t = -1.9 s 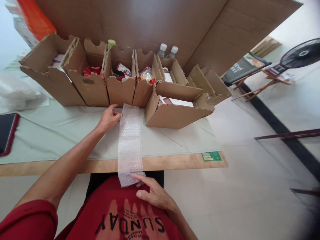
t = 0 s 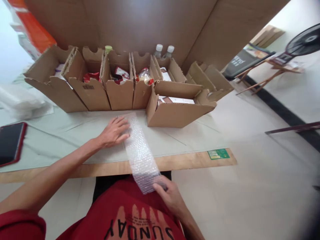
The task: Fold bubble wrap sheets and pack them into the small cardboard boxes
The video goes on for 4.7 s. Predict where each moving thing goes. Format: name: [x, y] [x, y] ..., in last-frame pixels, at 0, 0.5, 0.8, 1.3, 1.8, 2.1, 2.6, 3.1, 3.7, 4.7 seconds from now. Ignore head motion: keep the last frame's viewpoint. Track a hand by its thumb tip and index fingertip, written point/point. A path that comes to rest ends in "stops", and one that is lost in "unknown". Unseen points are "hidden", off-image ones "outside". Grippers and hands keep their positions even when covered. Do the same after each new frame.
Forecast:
clear bubble wrap sheet: [140, 153] [164, 147] [135, 141] [127, 141] [131, 142] [131, 145] [133, 149] [130, 138] [131, 138] [130, 131]
right hand: [153, 181]/[151, 184] [202, 163]/[189, 161] [175, 150]/[164, 146] [128, 151]/[126, 139] [164, 139]/[160, 133] [164, 137]/[162, 138] [130, 188]/[130, 189] [128, 160]/[126, 156] [136, 163]/[132, 160] [136, 148]/[135, 139]

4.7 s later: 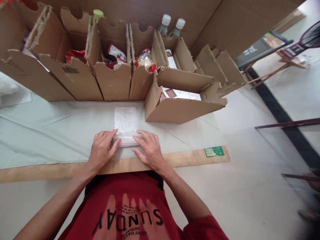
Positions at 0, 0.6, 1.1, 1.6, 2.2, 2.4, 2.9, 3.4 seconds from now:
clear bubble wrap sheet: [126, 128] [125, 123] [122, 123] [120, 130] [144, 148] [155, 148] [238, 88] [228, 90]
left hand: [118, 140]/[119, 132] [118, 127]/[118, 118] [116, 124]/[114, 116] [122, 138]/[123, 132] [143, 150]/[142, 146] [148, 151]/[148, 143] [203, 94]/[207, 102] [201, 93]/[199, 95]
right hand: [133, 147]/[132, 137] [131, 136]/[129, 126] [128, 129]/[127, 118] [126, 136]/[123, 129] [145, 147]/[144, 136] [163, 149]/[163, 140] [259, 79]/[254, 83] [241, 85]/[245, 76]

